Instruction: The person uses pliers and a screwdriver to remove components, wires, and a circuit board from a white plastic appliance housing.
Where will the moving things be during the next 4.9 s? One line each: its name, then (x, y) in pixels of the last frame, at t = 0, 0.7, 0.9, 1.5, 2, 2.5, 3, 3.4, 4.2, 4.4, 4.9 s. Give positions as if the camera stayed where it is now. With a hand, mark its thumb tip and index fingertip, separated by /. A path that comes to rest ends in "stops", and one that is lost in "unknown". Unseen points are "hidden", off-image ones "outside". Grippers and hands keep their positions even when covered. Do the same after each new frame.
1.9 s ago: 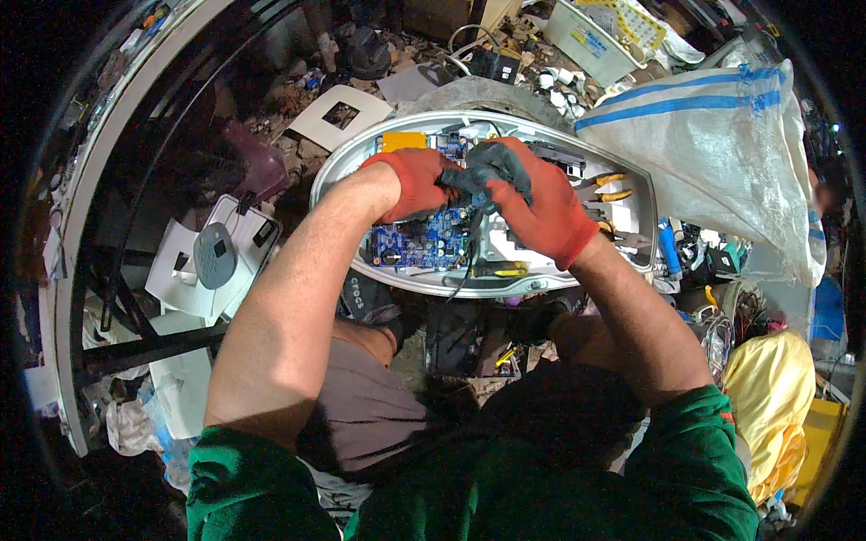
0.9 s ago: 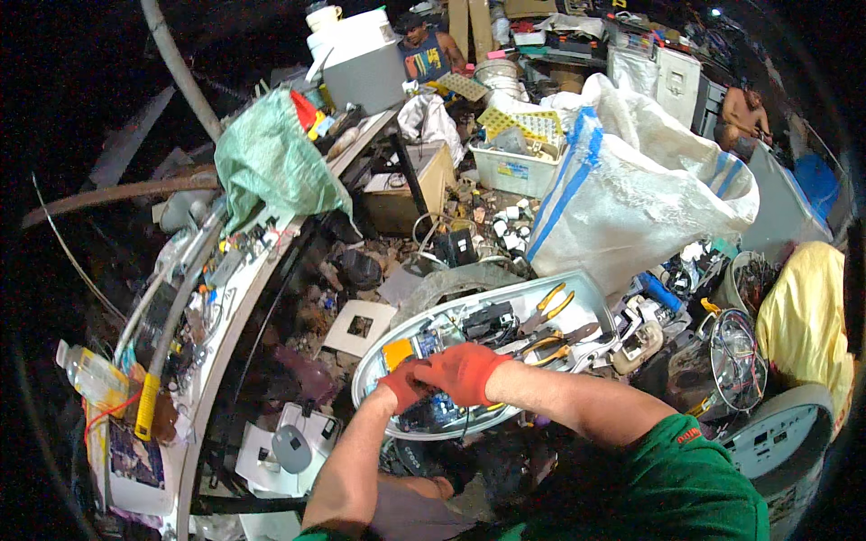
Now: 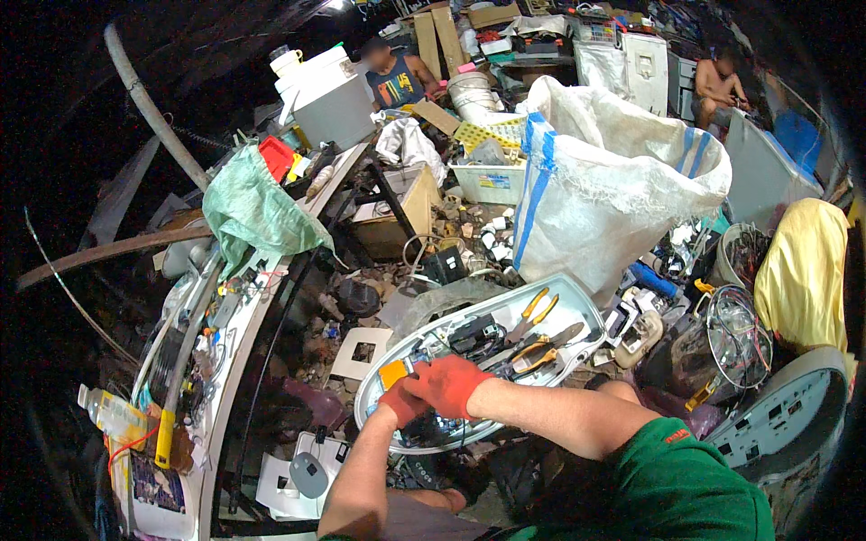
blue circuit board: (426, 406) (426, 406) (426, 406) (426, 406) (426, 406) (426, 406) (424, 413) (417, 405) (423, 387) stops
left hand: (429, 405)/(432, 385) (434, 400)/(434, 378) (423, 405)/(420, 384) (432, 402)/(427, 370) (435, 400)/(438, 368) (438, 401)/(443, 364) (435, 397)/(445, 377) (417, 386)/(426, 362) (381, 357)/(377, 329) (398, 363)/(383, 347) (406, 355)/(391, 343)
right hand: (420, 400)/(412, 383) (427, 398)/(420, 377) (425, 399)/(414, 380) (425, 398)/(412, 377) (449, 378)/(426, 365) (457, 386)/(433, 386) (466, 374)/(439, 371) (474, 374)/(452, 358) (476, 364)/(462, 339) (466, 371)/(459, 345) (455, 390)/(444, 358)

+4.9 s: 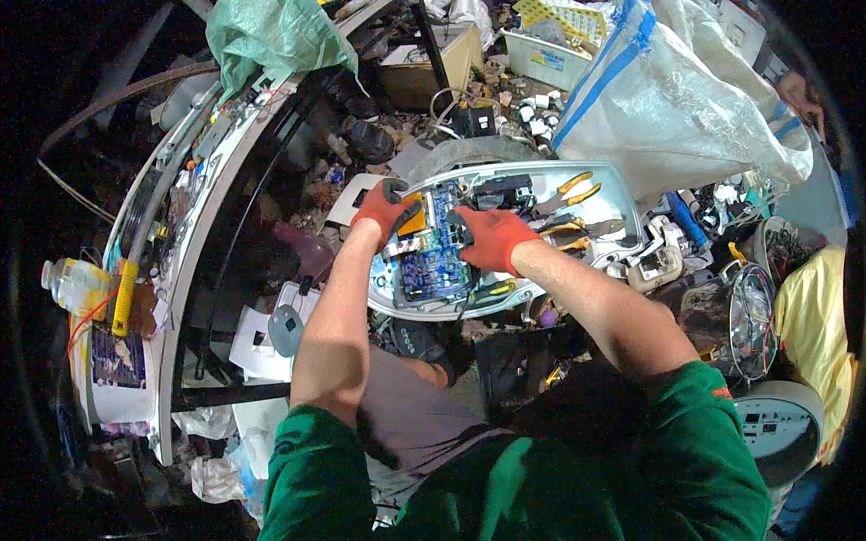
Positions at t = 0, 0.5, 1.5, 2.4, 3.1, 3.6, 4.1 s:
blue circuit board: (433, 243) (408, 226) (423, 134) (447, 125) (590, 99) hidden hidden
left hand: (417, 202)/(402, 188) (392, 187)/(368, 180) (336, 148)/(350, 125) (356, 138)/(362, 111) (399, 152)/(403, 127) (392, 266)/(389, 237) (365, 247)/(358, 229)
right hand: (468, 252)/(462, 212) (442, 248)/(436, 209) (495, 169)/(488, 145) (534, 153)/(518, 129) (684, 141)/(663, 120) unknown

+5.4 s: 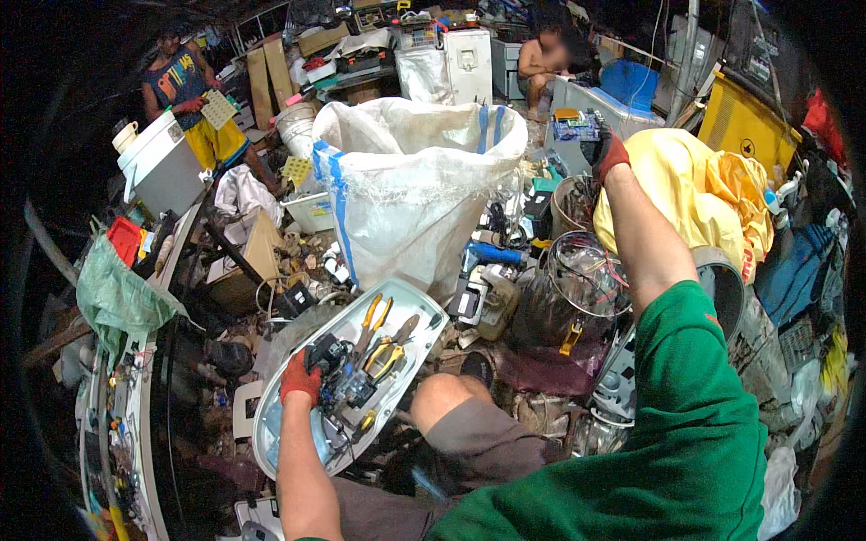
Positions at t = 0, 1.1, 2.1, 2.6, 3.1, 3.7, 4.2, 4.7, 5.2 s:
white plastic appliance housing: (346, 379) (346, 379) (346, 387) (341, 394) stops
left hand: (321, 370)/(306, 347) (305, 383)/(294, 359) (278, 472)/(257, 439) (280, 472)/(258, 445) (285, 459)/(267, 435) (257, 446)/(260, 441) (283, 458)/(262, 432) (274, 452)/(262, 434) (271, 450)/(260, 435)
right hand: (599, 120)/(586, 121) (527, 184)/(532, 176) (374, 308)/(369, 303) (397, 321)/(384, 312) (400, 324)/(390, 316) (345, 348)/(343, 342) (347, 398)/(327, 384) (352, 388)/(335, 373) (377, 293)/(372, 288)

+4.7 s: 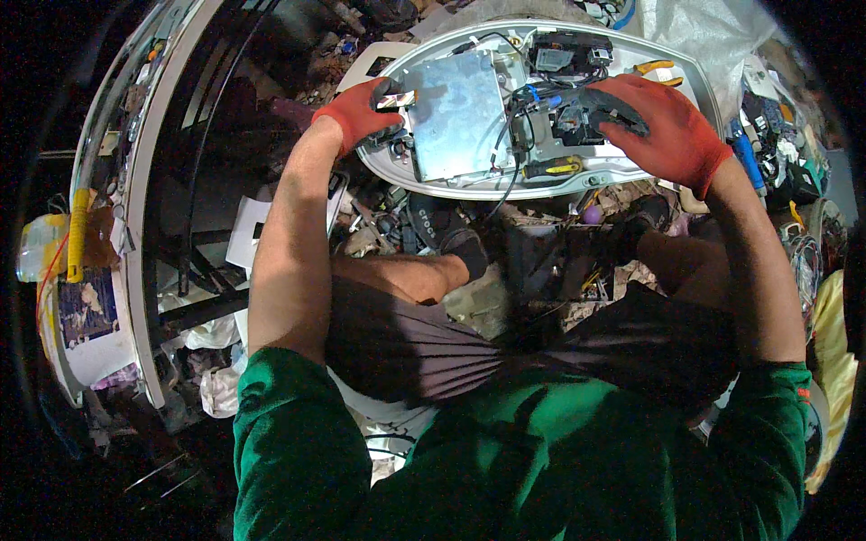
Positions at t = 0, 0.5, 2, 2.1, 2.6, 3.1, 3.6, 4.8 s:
blue and black screwdriver: (572, 95) (572, 95) (572, 95) (572, 95) (579, 96) (637, 80) (622, 32) (685, 42)
left hand: (399, 119)/(397, 91) (397, 116)/(394, 90) (380, 66)/(377, 48) (382, 63)/(377, 46) (383, 70)/(380, 54) (361, 77)/(366, 63) (370, 84)/(371, 65) (496, 108)/(481, 68)
right hand: (611, 124)/(600, 85) (714, 72)/(706, 61) (610, 80)/(626, 88) (609, 83)/(625, 89) (614, 94)/(612, 92) (688, 75)/(676, 66) (674, 30)/(663, 13) (653, 41)/(651, 22)

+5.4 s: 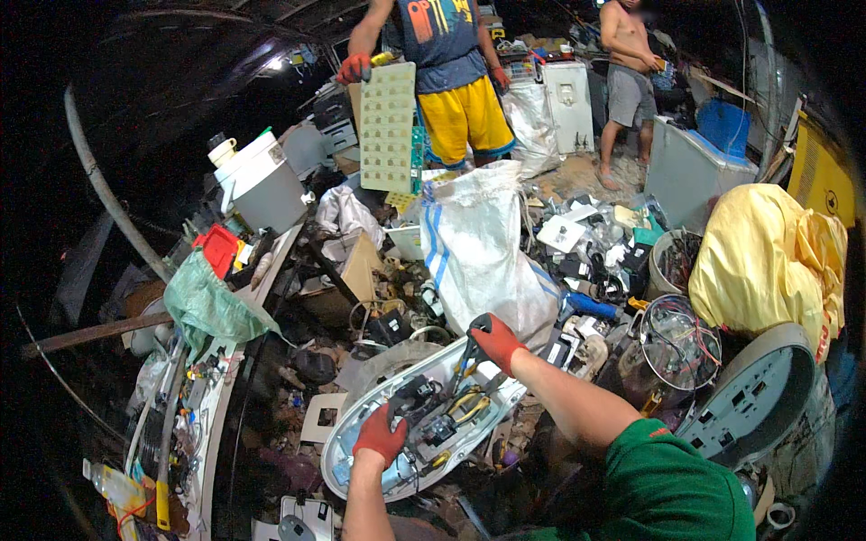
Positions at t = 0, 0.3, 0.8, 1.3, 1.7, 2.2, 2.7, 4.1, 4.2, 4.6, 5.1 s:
blue and black screwdriver: (470, 356) (466, 376) (468, 368) (468, 368) (468, 368) (450, 395) (466, 372) (424, 353) (426, 353) (434, 373) (400, 390)
left hand: (403, 424)/(392, 405) (412, 429)/(404, 416) (424, 419)/(417, 408) (427, 423)/(418, 409) (409, 417)/(402, 403) (365, 428)/(363, 415) (362, 437)/(365, 426) (396, 428)/(379, 401) (396, 433)/(381, 408) (392, 450)/(401, 433) (390, 446)/(393, 427)
right hand: (468, 335)/(470, 332) (468, 355)/(474, 340) (504, 220)/(503, 195) (528, 154)/(537, 132) (482, 217)/(479, 203) (463, 391)/(462, 381) (466, 457)/(452, 443) (436, 329)/(432, 317) (437, 331)/(433, 317) (452, 352)/(442, 339) (419, 380)/(405, 362)

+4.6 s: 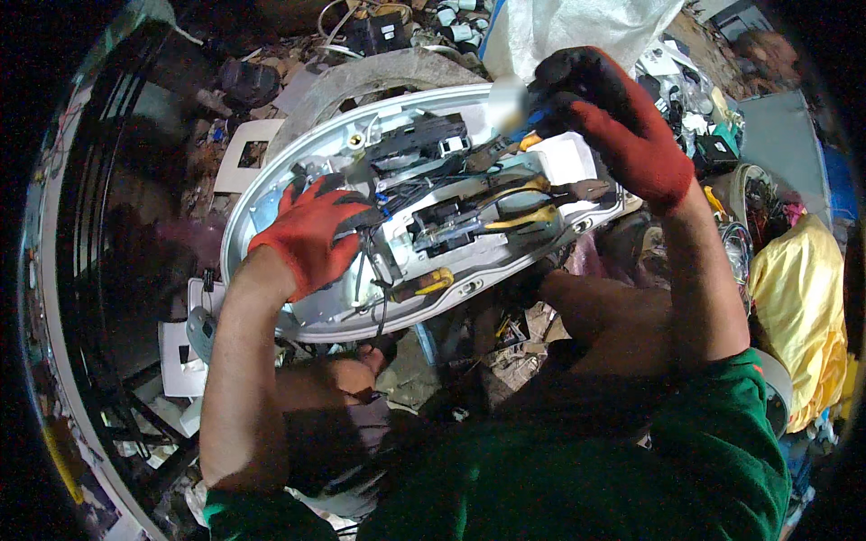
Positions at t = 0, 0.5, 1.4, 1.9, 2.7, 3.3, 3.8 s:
blue and black screwdriver: (521, 127) (446, 146) (359, 188) (352, 192) (334, 189) (343, 190) hidden
left hand: (347, 244)/(370, 211) (345, 236)/(357, 196) (369, 218)/(365, 197) (366, 216)/(372, 191) (371, 196)/(356, 141) (369, 184)/(368, 141) (379, 184)/(370, 133)
right hand: (575, 105)/(554, 66) (506, 136)/(477, 71) (408, 184)/(375, 147) (410, 182)/(374, 148) (399, 185)/(353, 165) (376, 189)/(330, 151) (376, 198)/(332, 170)

